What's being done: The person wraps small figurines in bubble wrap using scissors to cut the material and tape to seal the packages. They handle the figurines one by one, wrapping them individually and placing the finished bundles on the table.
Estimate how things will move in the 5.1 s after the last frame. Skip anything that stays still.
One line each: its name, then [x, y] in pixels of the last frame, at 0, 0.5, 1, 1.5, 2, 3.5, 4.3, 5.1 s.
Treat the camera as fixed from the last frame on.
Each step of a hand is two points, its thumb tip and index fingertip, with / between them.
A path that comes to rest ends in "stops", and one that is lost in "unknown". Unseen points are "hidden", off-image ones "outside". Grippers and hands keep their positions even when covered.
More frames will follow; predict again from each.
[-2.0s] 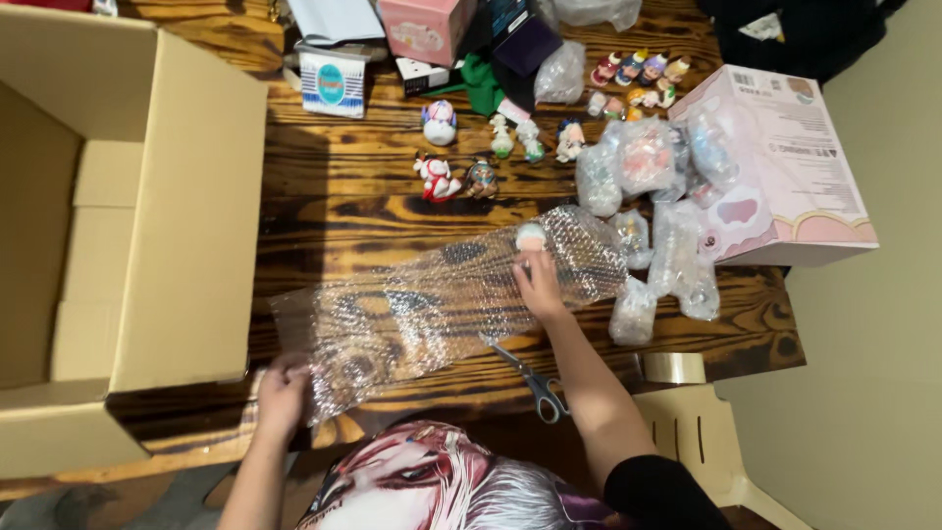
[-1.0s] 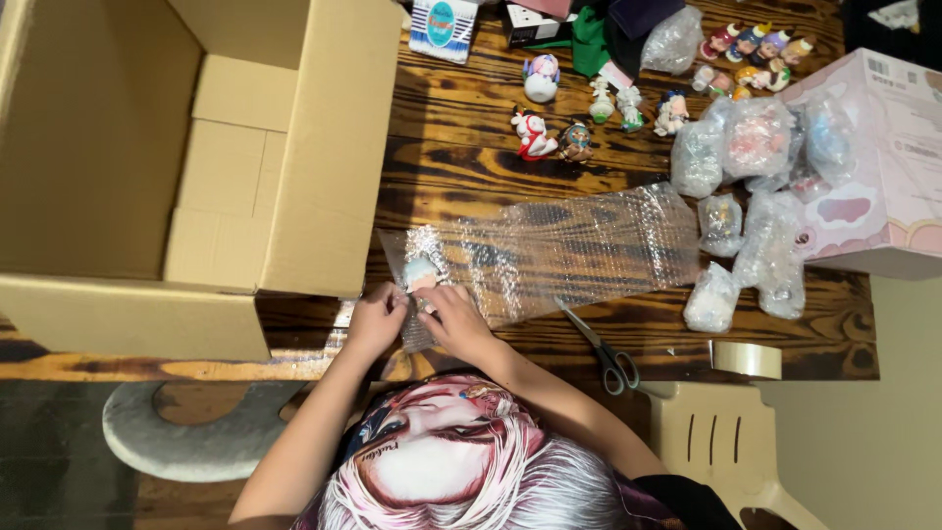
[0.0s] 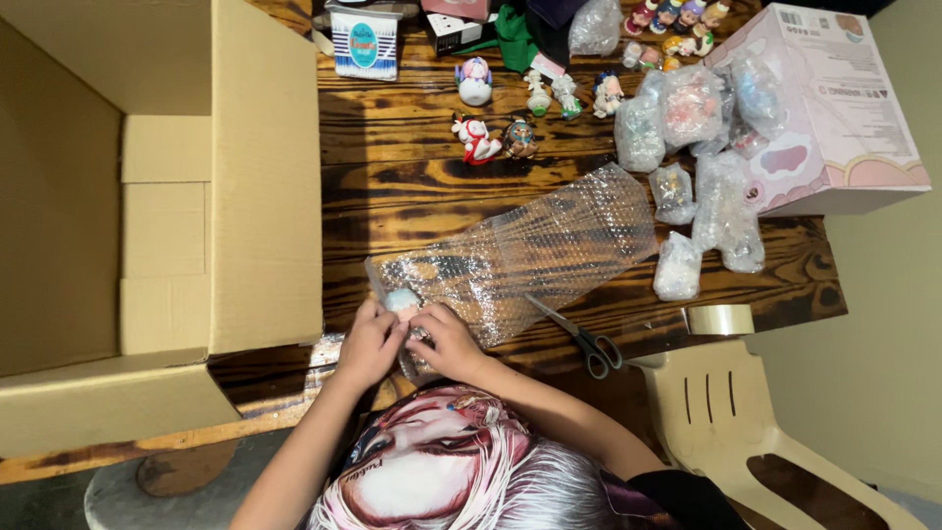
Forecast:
pale blue-haired figurine: [403, 308] [444, 296] [441, 309] [436, 328] [449, 303] [424, 305] [421, 296] [425, 295]
bubble wrap sheet: [515, 261] [551, 261] [517, 230] [518, 229] [520, 222] [512, 259] [517, 243] [518, 242]
black-handled scissors: [578, 337] [578, 337] [578, 337] [578, 337] [578, 337] [547, 338] [562, 372] [513, 353]
left hand: [401, 331]/[393, 332] [429, 336]/[458, 313] [444, 342]/[463, 304] [439, 346]/[446, 314] [468, 331]/[463, 297] [443, 309]/[409, 312] [430, 295]/[412, 278] [436, 294]/[413, 281]
right hand: [411, 340]/[413, 325] [458, 311]/[456, 312] [482, 317]/[483, 304] [441, 361]/[463, 322] [482, 289]/[485, 272] [546, 344]/[545, 327] [585, 398]/[578, 395] [528, 372]/[523, 385]

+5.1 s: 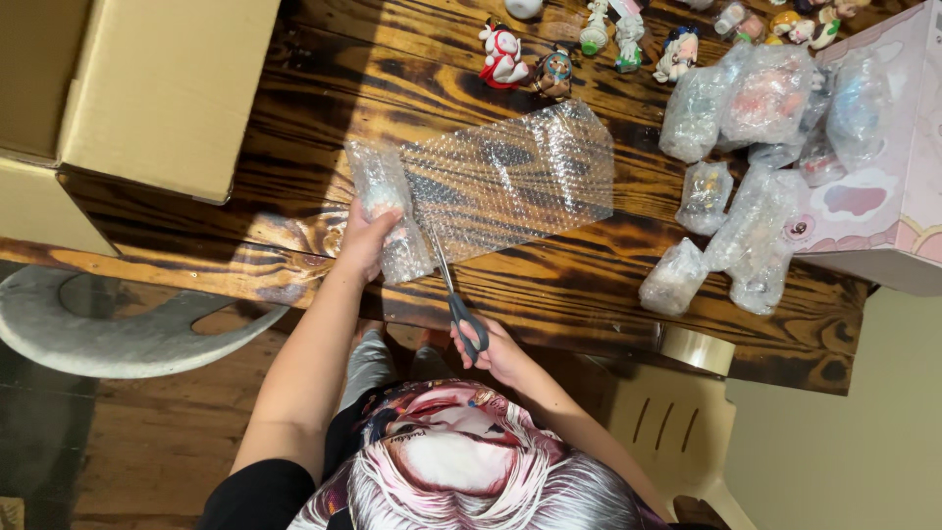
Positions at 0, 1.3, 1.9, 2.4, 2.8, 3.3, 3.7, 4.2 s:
pale blue-haired figurine: [389, 211] [388, 213] [390, 217] [389, 230] [388, 232] [381, 236] [379, 212] [502, 237]
bubble wrap sheet: [497, 184] [497, 183] [504, 193] [508, 193] [507, 195] [532, 195] stops
black-handled scissors: [455, 299] [438, 274] [434, 254] [426, 238] [423, 229] [415, 214] [454, 212] [492, 238]
left hand: [398, 212]/[381, 192] [398, 216]/[383, 193] [400, 221]/[387, 200] [399, 233]/[388, 210] [395, 237]/[385, 210] [388, 240]/[379, 212] [386, 222]/[385, 191] [491, 232]/[460, 173]
right hand: [465, 323]/[457, 333] [447, 302]/[445, 314] [440, 276]/[439, 289] [435, 257]/[433, 268] [428, 250]/[421, 251] [417, 239]/[417, 248] [462, 247]/[474, 238] [507, 277]/[528, 235]

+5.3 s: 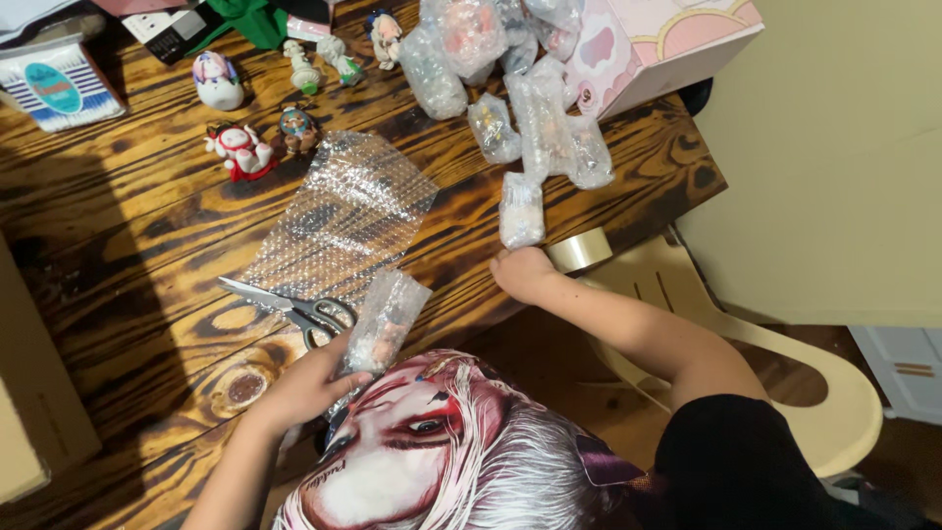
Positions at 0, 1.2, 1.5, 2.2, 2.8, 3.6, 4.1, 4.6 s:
pale blue-haired figurine: [381, 333] [316, 162] [319, 163] [284, 149] outside [311, 115] [330, 228] [340, 257]
roll of clear tape: [580, 252] [405, 276] [384, 261] [348, 256] [320, 157] [418, 188] [417, 249] [427, 250]
left hand: [369, 376]/[364, 327] [270, 211]/[259, 148] [271, 216]/[233, 160] [253, 194]/[234, 129] [120, 36]/outside [273, 180]/[296, 140] [350, 247]/[346, 212] [346, 246]/[349, 240]
right hand: [507, 275]/[506, 269] [397, 238]/[399, 237] [349, 186]/[348, 186] [333, 182]/[332, 185] [311, 218]/[297, 158] [431, 208]/[415, 200] [407, 267]/[410, 251] [419, 237]/[434, 239]

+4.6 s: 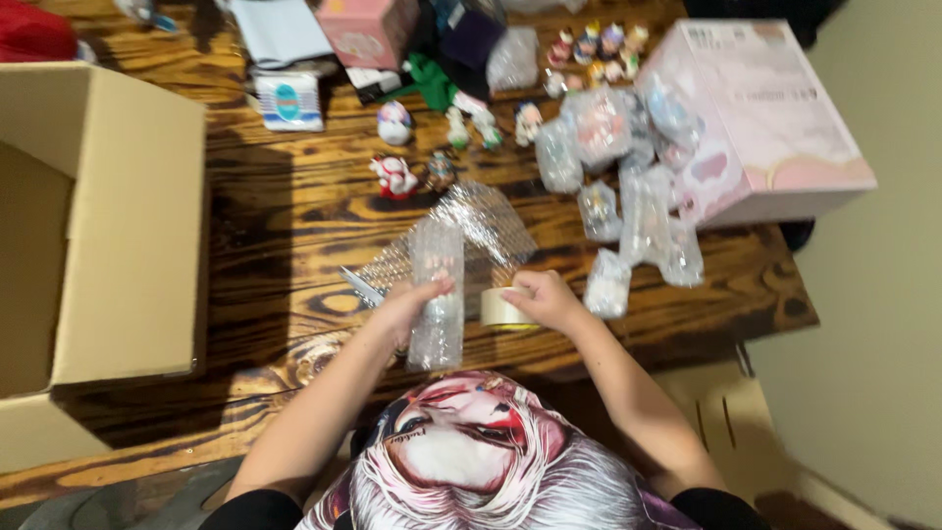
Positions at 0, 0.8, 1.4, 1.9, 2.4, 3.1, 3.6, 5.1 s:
pale blue-haired figurine: [437, 293] [283, 366] [275, 348] [281, 347] [274, 342] [265, 357] [246, 356] [147, 426]
black-handled scissors: [368, 291] [378, 317] [386, 397] [340, 381] [496, 329] [489, 335] stops
roll of clear tape: [509, 308] [338, 358] [320, 313] [325, 318] [313, 325] [296, 339] [323, 332] [201, 353]
left hand: [447, 285]/[447, 281] [283, 357]/[309, 340] [259, 347]/[304, 320] [269, 348]/[309, 322] [263, 349]/[308, 314] [251, 368]/[295, 320] [236, 366]/[275, 318] [162, 452]/[161, 391]
right hand: [507, 294]/[519, 299] [402, 347]/[411, 332] [429, 419]/[410, 420] [380, 402]/[368, 409] [503, 359]/[517, 354] [335, 333]/[321, 323] [330, 335]/[317, 328] [176, 344]/[179, 297]

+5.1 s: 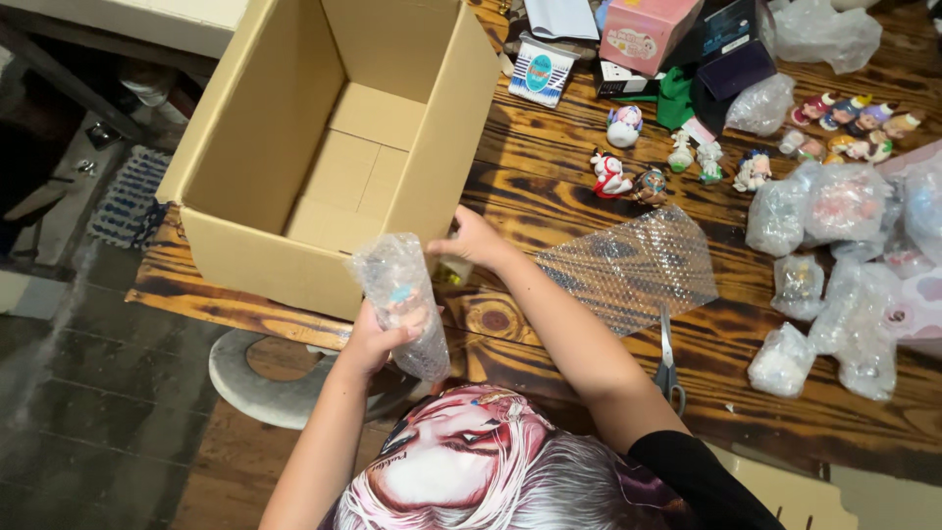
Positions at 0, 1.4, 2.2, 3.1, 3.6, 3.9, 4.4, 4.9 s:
pale blue-haired figurine: [402, 306] [515, 319] [538, 368] [541, 370] [527, 358] [462, 362] [363, 311] [383, 300]
roll of clear tape: [453, 265] [450, 287] stops
left hand: [412, 332]/[413, 282] [515, 319]/[502, 266] [555, 347]/[552, 295] [554, 371]/[551, 306] [544, 362]/[546, 312] [457, 344]/[442, 303] [284, 312]/[281, 285] [307, 295]/[343, 258]
right hand: [427, 248]/[430, 209] [561, 297]/[562, 242] [526, 274]/[547, 267] [556, 308]/[543, 283] [536, 284]/[548, 284] [498, 241]/[493, 242] [476, 340]/[472, 310] [484, 361]/[472, 358]

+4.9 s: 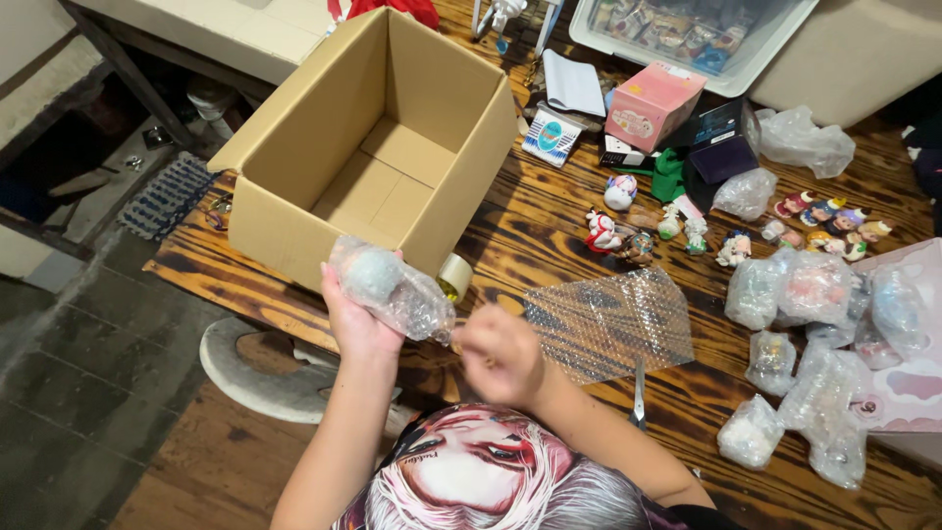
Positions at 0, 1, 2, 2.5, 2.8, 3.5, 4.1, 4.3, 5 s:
pale blue-haired figurine: [387, 289] [383, 283] [426, 279] [436, 288] [458, 306] [422, 355] [404, 329] [423, 276] [487, 320]
roll of clear tape: [452, 278] [452, 278] [452, 278] [452, 278] [452, 278] [452, 278] [463, 281] [469, 305] [578, 371]
open cardboard box: [371, 159] [371, 159] [371, 159] [371, 159] [371, 159] [371, 159] [371, 159] [390, 152] [397, 191]
left hand: [322, 268]/[360, 243] [356, 294]/[301, 279] [394, 253]/[399, 242] [425, 265]/[409, 236] [456, 351]/[432, 268] [424, 373]/[419, 319] [388, 353]/[411, 285] [410, 304]/[427, 240] [502, 327]/[477, 292]
right hand: [469, 344]/[458, 332] [442, 279]/[499, 254] [459, 331]/[456, 317] [475, 336]/[470, 326] [495, 326]/[500, 305] [456, 351]/[454, 351] [463, 264]/[468, 262] [470, 283]/[464, 271] [533, 357]/[539, 339]

